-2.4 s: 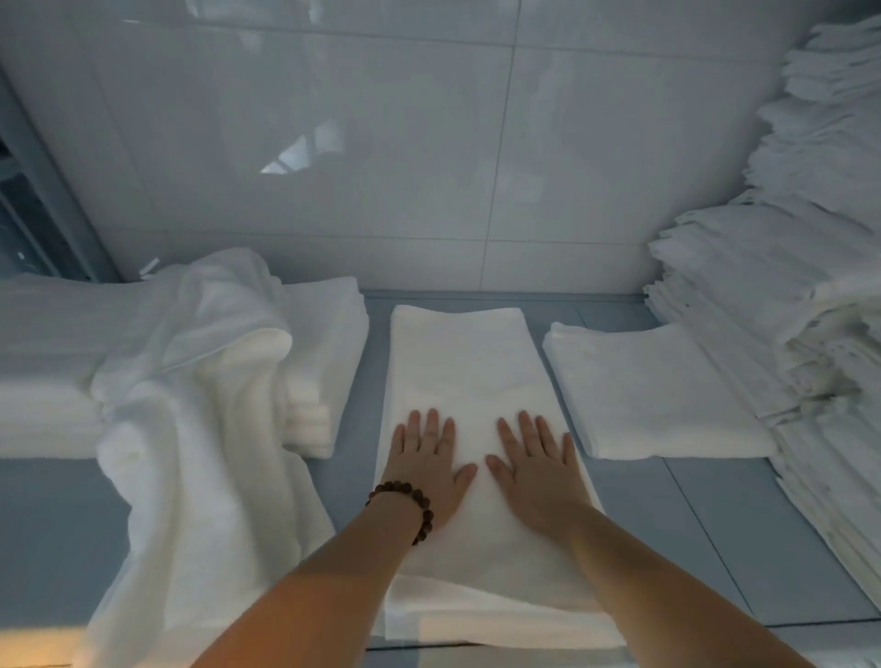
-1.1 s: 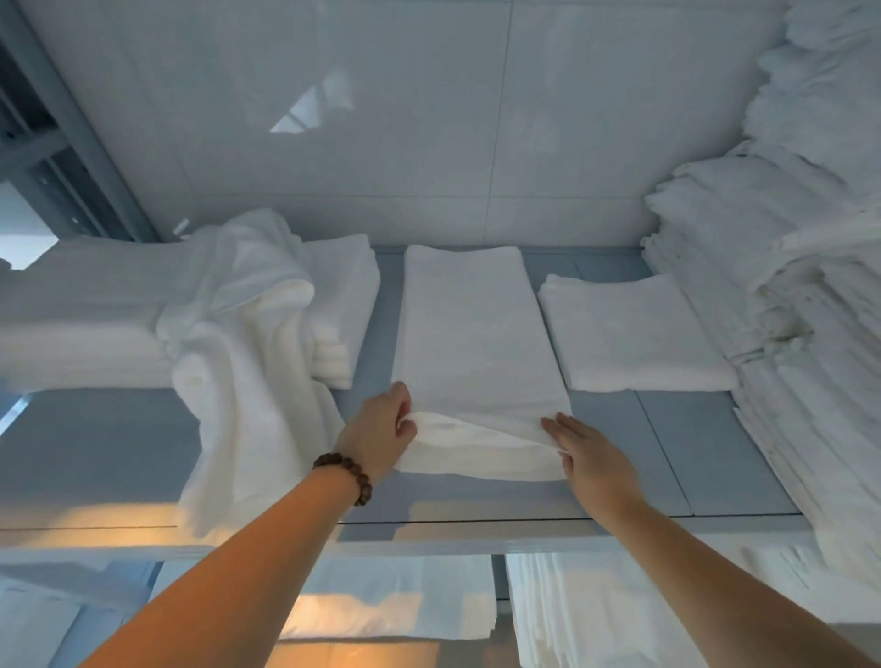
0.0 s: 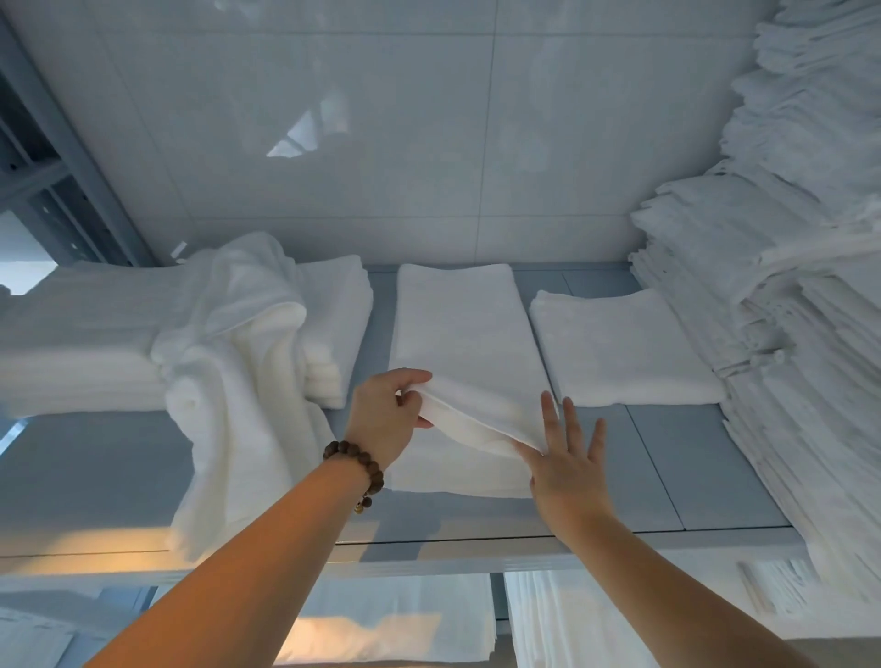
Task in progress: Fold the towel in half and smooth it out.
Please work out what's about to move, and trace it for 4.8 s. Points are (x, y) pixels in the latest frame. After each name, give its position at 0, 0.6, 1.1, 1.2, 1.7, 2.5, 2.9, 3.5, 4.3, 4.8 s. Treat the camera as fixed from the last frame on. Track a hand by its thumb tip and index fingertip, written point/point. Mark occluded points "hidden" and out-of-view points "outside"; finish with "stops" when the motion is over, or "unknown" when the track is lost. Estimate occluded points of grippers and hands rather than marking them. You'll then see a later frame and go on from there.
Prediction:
white towel: (463, 364) (464, 365) (467, 367) (467, 367) (470, 390) (474, 402) (474, 404) (474, 403) (464, 408) (463, 423)
left hand: (406, 391)/(430, 375) (399, 456)/(408, 422) (413, 459)/(411, 447) (403, 445)/(406, 440) (398, 500)/(390, 501) (408, 452)/(420, 445) (417, 439)/(420, 421) (421, 460)/(421, 432) (453, 478)/(452, 435) (461, 465)/(461, 441)
right hand: (548, 464)/(509, 421) (594, 541)/(576, 510) (571, 472)/(574, 486) (572, 485)/(581, 492) (596, 581)/(593, 536) (584, 524)/(519, 478) (589, 533)/(513, 493) (496, 488)/(483, 451) (462, 482)/(469, 434) (471, 431)/(460, 412)

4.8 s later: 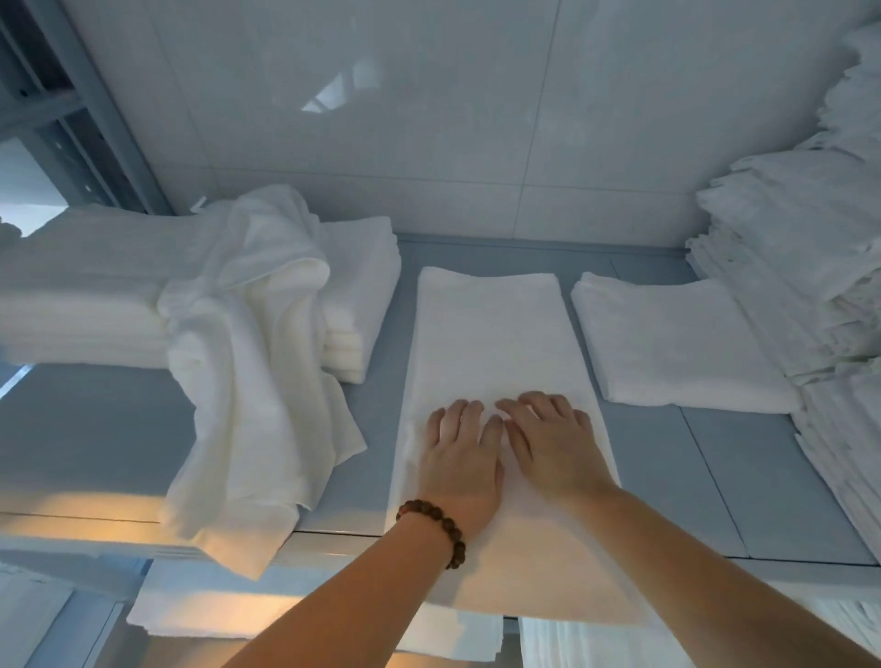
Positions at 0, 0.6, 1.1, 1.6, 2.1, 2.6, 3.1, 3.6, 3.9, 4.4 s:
white towel: (498, 410) (503, 411) (504, 404) (505, 383) (503, 383) (497, 376) (497, 380) stops
left hand: (493, 458)/(494, 430) (492, 455)/(486, 424) (495, 406)/(482, 389) (487, 357)/(470, 324) (487, 356)/(474, 329) (484, 357)/(461, 324) (484, 359)/(449, 323) (469, 341)/(452, 328) (462, 320)/(450, 293) (481, 396)/(469, 356)
right hand: (508, 421)/(495, 397) (424, 349)/(419, 349) (504, 356)/(489, 333) (464, 305)/(454, 288) (433, 289)/(419, 291) (432, 279)/(426, 256) (464, 328)/(453, 307) (494, 314)/(495, 296) (501, 313)/(506, 291) (508, 387)/(515, 352)

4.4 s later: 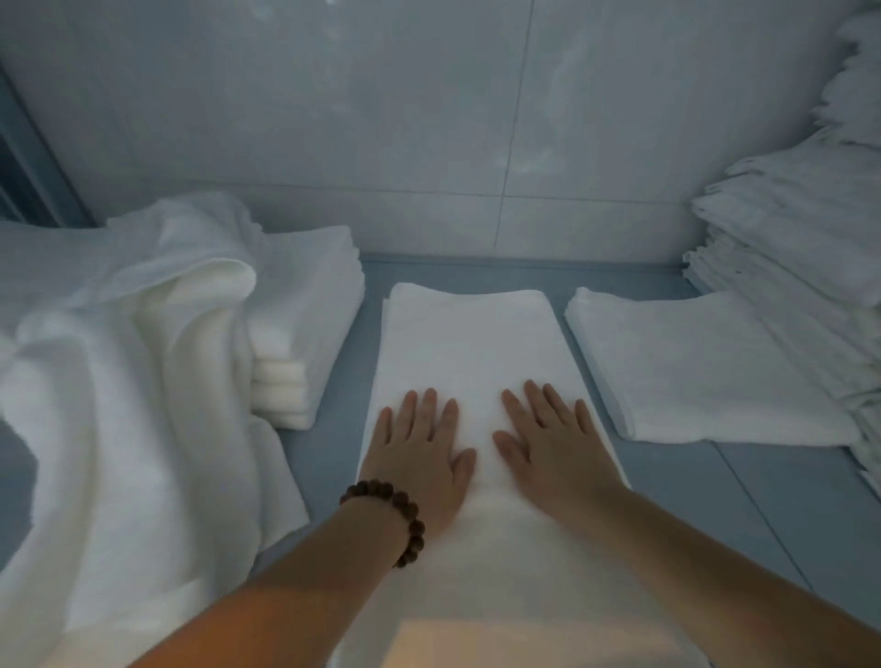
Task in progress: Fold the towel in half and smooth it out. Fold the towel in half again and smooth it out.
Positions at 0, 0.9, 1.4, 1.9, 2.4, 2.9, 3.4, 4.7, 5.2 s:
white towel: (485, 427) (486, 402) (487, 412) (484, 433) (495, 480) outside hidden (515, 570) (516, 568)
left hand: (465, 441)/(449, 389) (484, 460)/(473, 407) (466, 591)/(460, 497) outside/(455, 551) outside/(442, 640) outside unknown
right hand: (500, 428)/(507, 382) (497, 464)/(503, 410) (536, 577)/(528, 495) outside/(545, 592) outside/(586, 650) outside unknown

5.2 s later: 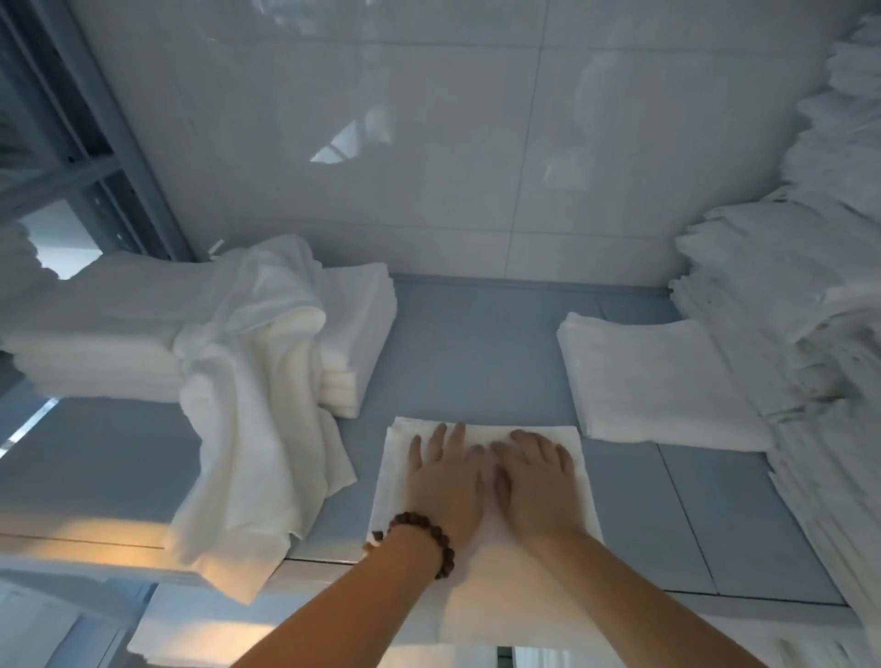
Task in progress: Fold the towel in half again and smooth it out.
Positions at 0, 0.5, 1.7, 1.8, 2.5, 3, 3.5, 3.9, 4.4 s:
white towel: (491, 516) (490, 519) (485, 477) (484, 475) (482, 476) (474, 468) (582, 358) (657, 344) (649, 374)
left hand: (473, 465)/(478, 434) (446, 487)/(437, 445) (460, 507)/(454, 459) (454, 499)/(455, 458) (410, 462)/(418, 444) (413, 439)/(419, 407) (539, 337)/(551, 325) (620, 325)/(628, 312) (662, 383)/(637, 355)
right hand: (498, 468)/(493, 442) (526, 491)/(534, 451) (513, 507)/(532, 460) (513, 502)/(527, 457) (550, 479)/(548, 448) (552, 461)/(539, 431) (683, 362)/(661, 324) (768, 338)/(749, 312) (692, 382)/(692, 356)

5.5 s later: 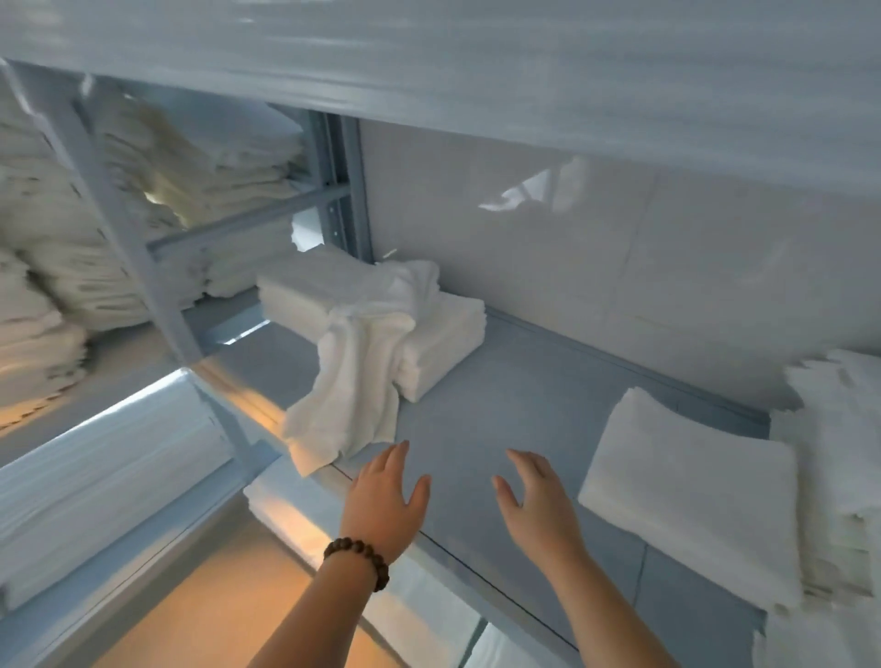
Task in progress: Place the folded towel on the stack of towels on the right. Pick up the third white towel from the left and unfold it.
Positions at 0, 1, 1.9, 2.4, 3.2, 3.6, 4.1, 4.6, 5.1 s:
white towel: (361, 361) (361, 361) (375, 366) (372, 360) (405, 393) (469, 449) (463, 472) (430, 464) (411, 444)
left hand: (425, 469)/(404, 434) (224, 419)/(223, 390) (340, 320)/(353, 305) (342, 304)/(354, 280) (393, 315)/(410, 313) (489, 357)/(495, 365) (534, 374)/(534, 376) (486, 326)/(482, 328) (430, 270)/(426, 271)
right hand: (498, 474)/(510, 448) (285, 446)/(299, 426) (393, 328)/(400, 316) (391, 293)/(403, 271) (515, 381)/(516, 372) (661, 429)/(650, 412) (536, 366)/(538, 358) (479, 408)/(493, 405) (494, 473)/(489, 485)

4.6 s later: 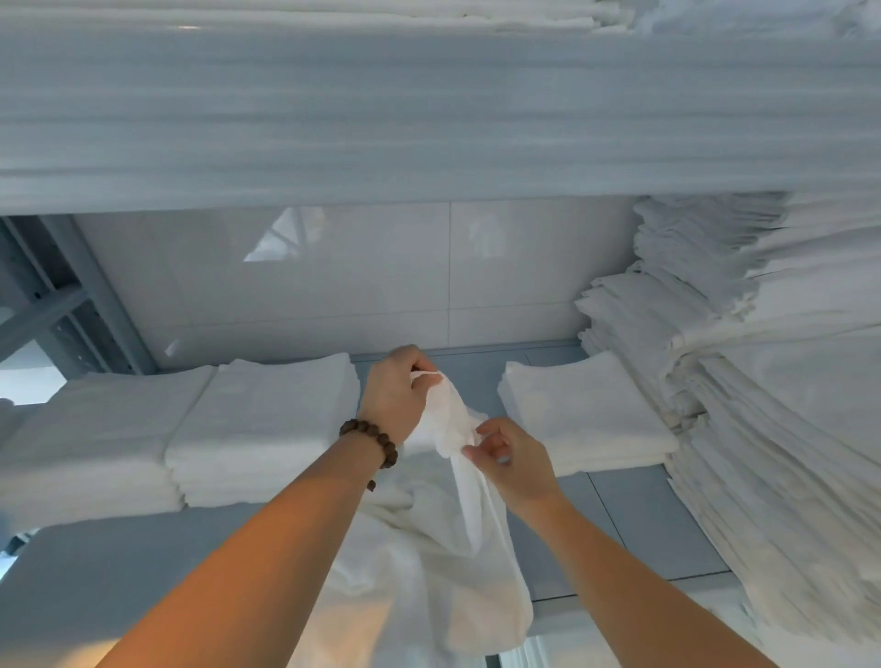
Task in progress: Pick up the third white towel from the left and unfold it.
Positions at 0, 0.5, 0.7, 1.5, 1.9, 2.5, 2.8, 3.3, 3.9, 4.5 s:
white towel: (427, 537) (379, 535) (381, 526) (376, 483) (389, 478) (397, 509) (394, 526) (390, 497) (375, 510) (363, 515)
left hand: (431, 371)/(432, 375) (339, 342)/(340, 345) (351, 378)/(351, 376) (361, 321)/(363, 322) (381, 364)/(376, 369) (429, 418)/(414, 408) (419, 416)/(411, 422) (389, 439)/(395, 437) (375, 442)/(382, 442) (321, 435)/(328, 434)
right hand: (465, 450)/(476, 439) (490, 499)/(503, 513) (474, 426)/(482, 432) (432, 437)/(437, 440) (458, 371)/(459, 386) (428, 414)/(426, 398) (421, 409)/(428, 417) (488, 388)/(495, 403) (398, 449)/(408, 443) (376, 456)/(383, 457)

